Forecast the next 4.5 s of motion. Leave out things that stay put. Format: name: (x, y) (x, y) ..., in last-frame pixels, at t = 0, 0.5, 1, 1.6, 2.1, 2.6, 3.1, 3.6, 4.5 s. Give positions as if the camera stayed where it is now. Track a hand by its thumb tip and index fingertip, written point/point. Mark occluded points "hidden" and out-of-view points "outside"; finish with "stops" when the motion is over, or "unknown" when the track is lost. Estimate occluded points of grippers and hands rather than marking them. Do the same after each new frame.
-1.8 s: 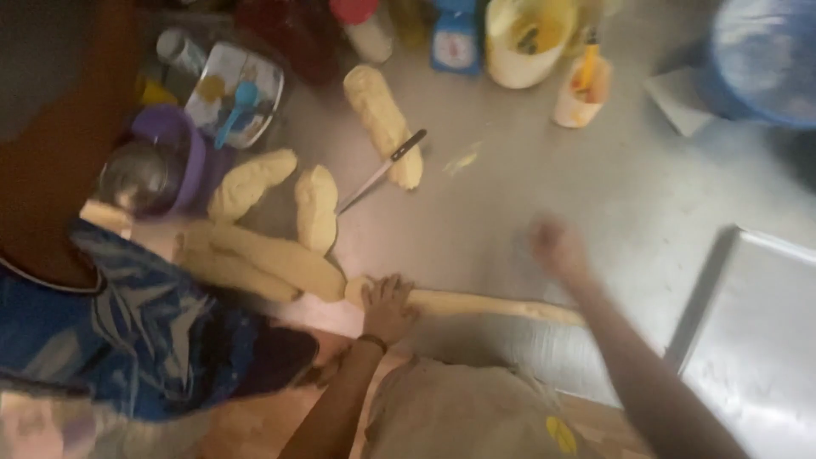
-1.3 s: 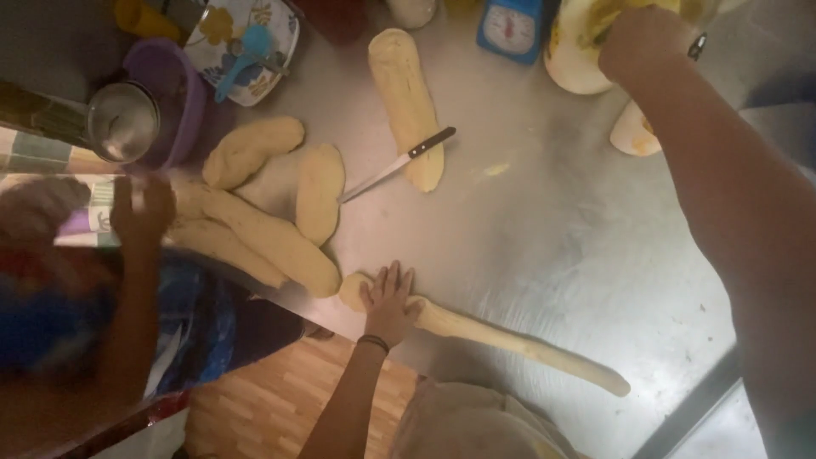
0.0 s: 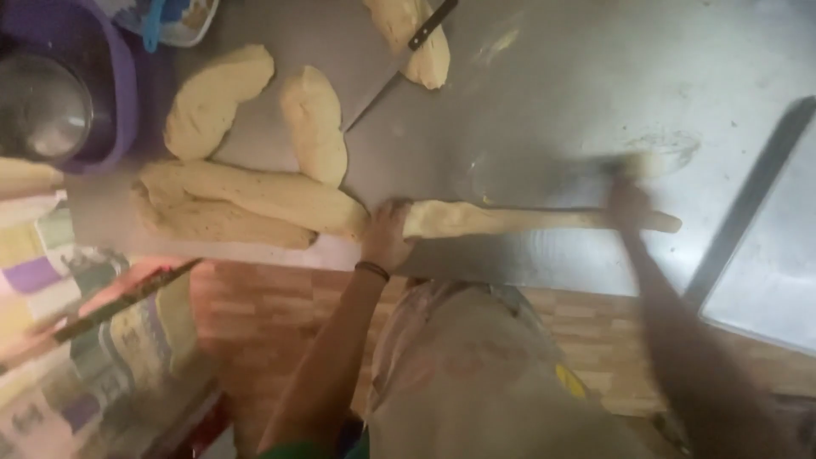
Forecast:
dark-handled butter brush: (627, 166) (681, 119) (702, 203) outside outside outside (502, 118) (646, 184) (544, 101)
left hand: (414, 237)/(409, 206) (405, 267)/(411, 245) (420, 237)/(414, 205) (445, 198)/(414, 148) (449, 192)/(418, 144) (414, 192)/(406, 155) (345, 278)/(349, 255) (291, 280)/(290, 263) (434, 302)/(422, 282)
right hand: (621, 189)/(618, 196) (692, 117)/(686, 115) (722, 198)/(713, 207) outside outside (533, 183)/(535, 182) (501, 157)/(507, 144) (647, 193)/(647, 193) (570, 100)/(568, 100)

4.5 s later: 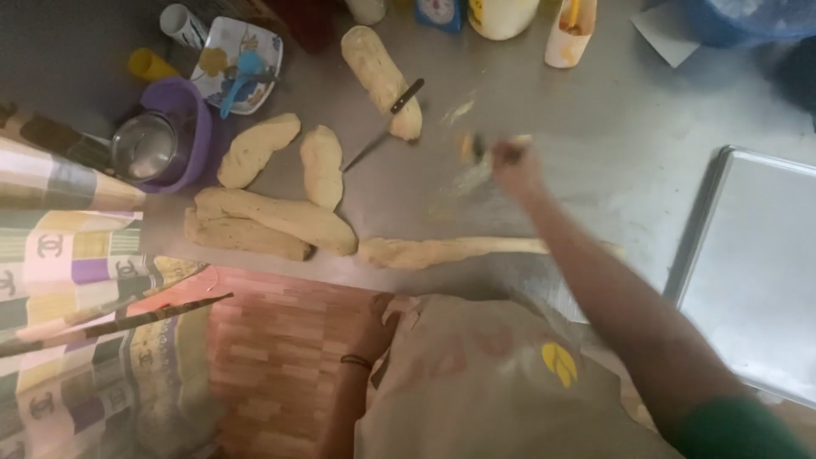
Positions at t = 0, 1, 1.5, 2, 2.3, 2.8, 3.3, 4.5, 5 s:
long thin dough rope: (485, 246) (484, 232) (499, 235) (486, 244) (484, 274) (502, 248) (507, 253) (451, 275) (446, 283)
left hand: (399, 311)/(393, 297) (391, 228)/(389, 210) (478, 201)/(466, 173) (488, 217)/(474, 186) (480, 279)/(482, 253) (482, 225)/(476, 197) (474, 233)/(460, 207) (491, 281)/(507, 256) (500, 272)/(508, 254)
right hand: (506, 149)/(504, 149) (548, 228)/(565, 207) (580, 203)/(599, 183) (504, 241)/(517, 216) (532, 277)/(554, 255) (590, 248)/(615, 228) (616, 212)/(632, 195) (497, 257)/(497, 242) (577, 188)/(600, 165)

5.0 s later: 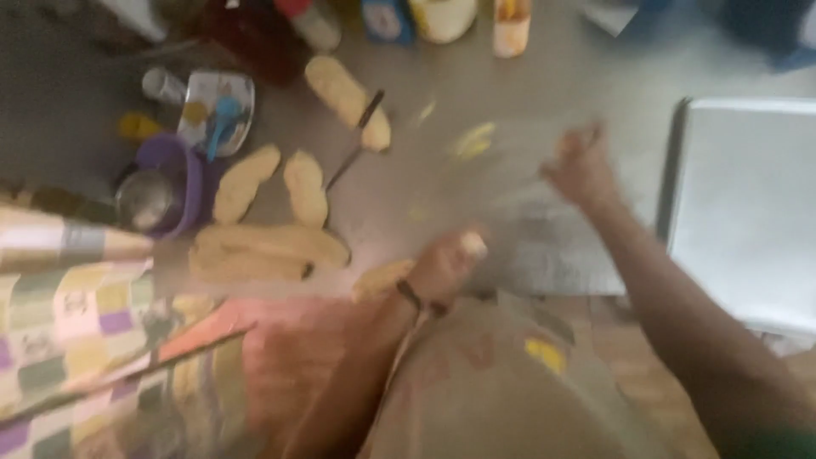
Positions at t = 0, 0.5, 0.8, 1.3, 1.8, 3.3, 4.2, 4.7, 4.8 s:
long thin dough rope: (427, 265) (417, 271) (393, 264) (420, 268) (415, 263) (468, 255) (480, 249) (465, 265) (474, 257)
small dough knot: (566, 150) (533, 34) stops
small dough knot: hidden hidden hidden (548, 168) (540, 59) stops
small dough knot: hidden hidden hidden hidden hidden hidden (555, 164) (559, 66) (559, 66)
left hand: (475, 246)/(482, 229) (460, 266)/(473, 240) (449, 261)/(466, 216) (488, 258)/(490, 257) (466, 229)/(462, 206) (476, 253)/(481, 225) (489, 240)/(497, 237) (475, 224)/(481, 199) (474, 266)/(487, 222)
right hand: (542, 156)/(560, 130) (469, 248)/(463, 247) (453, 253)/(453, 238) (528, 183)/(550, 159) (462, 238)/(456, 237) (472, 235)/(466, 235) (540, 173)/(569, 144) (473, 236)/(466, 224) (488, 236)/(480, 224)

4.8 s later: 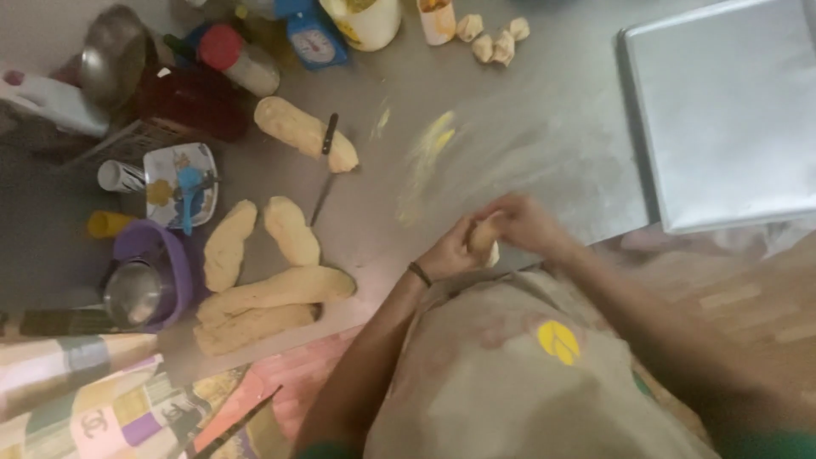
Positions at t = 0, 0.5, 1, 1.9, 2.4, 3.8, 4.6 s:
long thin dough rope: (486, 246) (473, 224) (470, 214) (472, 211) (457, 231) (465, 215) (460, 232)
small dough knot: hidden hidden (555, 58) hidden hidden (540, 31) (540, 31)
small dough knot: hidden hidden hidden hidden hidden (481, 188) (435, 56)
left hand: (489, 255)/(487, 208) (493, 227)/(495, 209) (483, 205)/(482, 200) (450, 235)/(445, 236) (425, 215)/(392, 199) (475, 212)/(480, 192) (466, 251)/(454, 197)
right hand: (492, 222)/(480, 213) (478, 216)/(475, 209) (551, 93)/(566, 57) (466, 172)/(479, 152) (487, 195)/(503, 172) (452, 193)/(462, 186) (457, 226)/(450, 220)

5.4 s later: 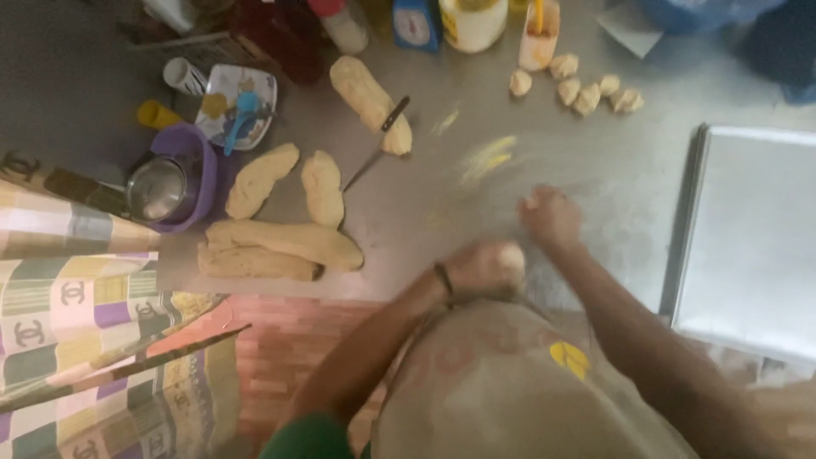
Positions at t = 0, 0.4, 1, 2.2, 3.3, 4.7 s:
long thin dough rope: (510, 261) (475, 257) (463, 249) (460, 265) (463, 253) (474, 245)
small dough knot: (532, 204) (535, 91) stops
small dough knot: hidden hidden hidden hidden (487, 86) (467, 91)
left hand: (513, 257)/(521, 253) (483, 253)/(474, 203) (472, 254)/(476, 208) (468, 273)/(475, 231) (467, 261)/(456, 212) (481, 245)/(477, 209)
right hand: (523, 204)/(536, 201) (545, 167)/(554, 151) (463, 248)/(461, 235) (488, 246)/(480, 236) (525, 144)/(527, 143) (537, 154)/(544, 134)

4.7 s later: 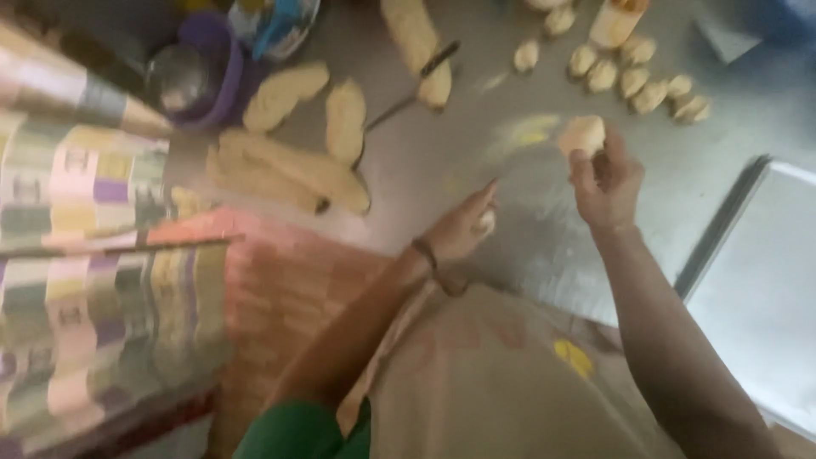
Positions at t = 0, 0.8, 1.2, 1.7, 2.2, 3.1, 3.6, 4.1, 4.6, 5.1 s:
black-handled knife: (412, 87) (424, 85) (351, 49) (339, 42) stops
thick dough log: (418, 45) (418, 45) (418, 45) (427, 31) (472, 108) (473, 215) (489, 215) (487, 208) (487, 213) (447, 233)
small dough knot: (583, 135) (548, 40) stops
left hand: (493, 225)/(501, 187) (414, 104)/(415, 112) (351, 72)/(354, 68) (405, 42)/outside (438, 100)/(448, 72) (514, 267)/(520, 239) (548, 261)/(564, 240) (582, 223)/(590, 196) (563, 191)/(559, 166) (544, 269)/(555, 246)
right hand: (583, 147)/(598, 127) (486, 258)/(498, 259) (463, 124)/(466, 119) (407, 86)/(450, 55) (518, 137)/(517, 119) (520, 265)/(543, 246) (556, 254)/(571, 242) (597, 214)/(616, 194) (596, 219)/(615, 202) (559, 270)/(565, 250)

